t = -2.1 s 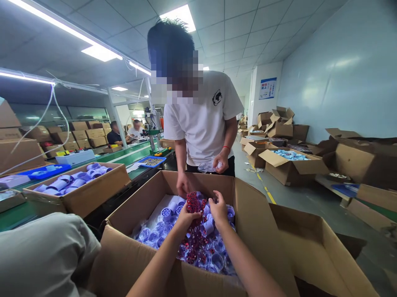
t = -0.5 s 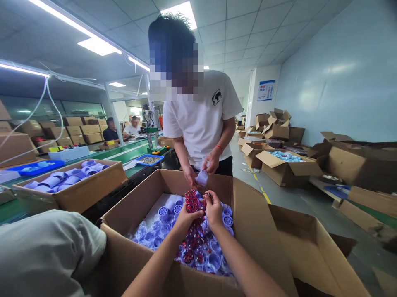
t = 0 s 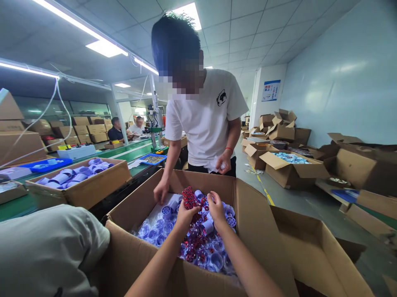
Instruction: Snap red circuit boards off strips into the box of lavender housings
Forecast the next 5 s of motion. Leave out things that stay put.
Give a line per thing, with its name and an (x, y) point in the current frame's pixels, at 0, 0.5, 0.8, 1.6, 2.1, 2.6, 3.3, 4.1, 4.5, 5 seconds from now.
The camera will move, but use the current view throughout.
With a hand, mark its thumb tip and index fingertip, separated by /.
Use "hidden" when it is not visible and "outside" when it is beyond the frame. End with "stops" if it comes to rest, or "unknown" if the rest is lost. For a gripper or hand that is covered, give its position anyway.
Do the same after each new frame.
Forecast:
red circuit board strip panel: (189, 198) (192, 197) (189, 197) (192, 198) (199, 202) (199, 205) (196, 204) (197, 203) (196, 202) (193, 202)
left hand: (202, 207)/(194, 199) (204, 205)/(196, 198) (201, 202)/(194, 199) (203, 203)/(196, 199) (207, 209)/(203, 202) (209, 211)/(203, 202) (209, 211)/(202, 202) (208, 210)/(201, 201) (206, 208)/(201, 199) (203, 203)/(197, 200)
right hand: (206, 195)/(207, 193) (208, 194)/(206, 196) (212, 194)/(210, 195) (207, 196)/(207, 197) (208, 192)/(203, 195) (212, 193)/(212, 193) (215, 194)/(215, 190) (203, 195)/(201, 196) (203, 198)/(199, 195) (207, 196)/(205, 195)

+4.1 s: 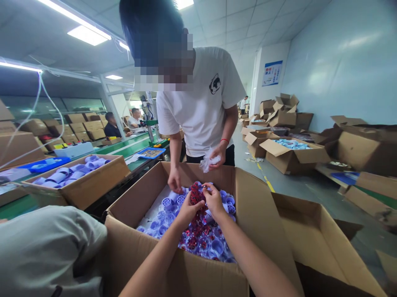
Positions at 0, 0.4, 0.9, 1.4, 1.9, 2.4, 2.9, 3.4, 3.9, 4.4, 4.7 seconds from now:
red circuit board strip panel: (196, 195) (195, 193) (192, 193) (188, 191) (190, 192) (192, 195) (187, 193) (190, 193) (192, 193) (198, 195) (199, 194)
left hand: (207, 200)/(200, 192) (205, 199)/(200, 190) (202, 194)/(197, 191) (196, 188)/(194, 192) (197, 190)/(195, 194) (204, 200)/(197, 191) (200, 196)/(193, 192) (202, 198)/(195, 190) (201, 194)/(198, 195) (205, 199)/(204, 199) (206, 199)/(205, 200)

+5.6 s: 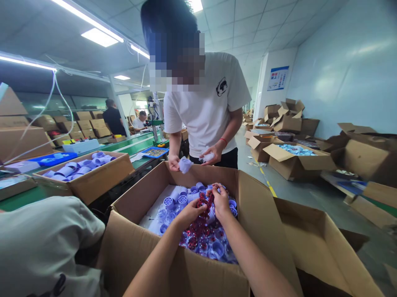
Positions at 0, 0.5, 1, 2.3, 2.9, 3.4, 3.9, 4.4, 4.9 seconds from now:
left hand: (210, 205)/(208, 202) (210, 206)/(209, 204) (206, 200)/(203, 199) (209, 202)/(205, 203) (209, 201)/(205, 202) (207, 199)/(204, 202) (211, 204)/(208, 205) (208, 211)/(205, 210) (206, 206)/(204, 204)
right hand: (211, 185)/(211, 186) (211, 185)/(209, 185) (205, 192)/(205, 199) (203, 191)/(200, 189) (203, 189)/(201, 189) (203, 191)/(200, 189) (198, 191)/(197, 194) (210, 184)/(210, 185) (208, 186)/(209, 185)

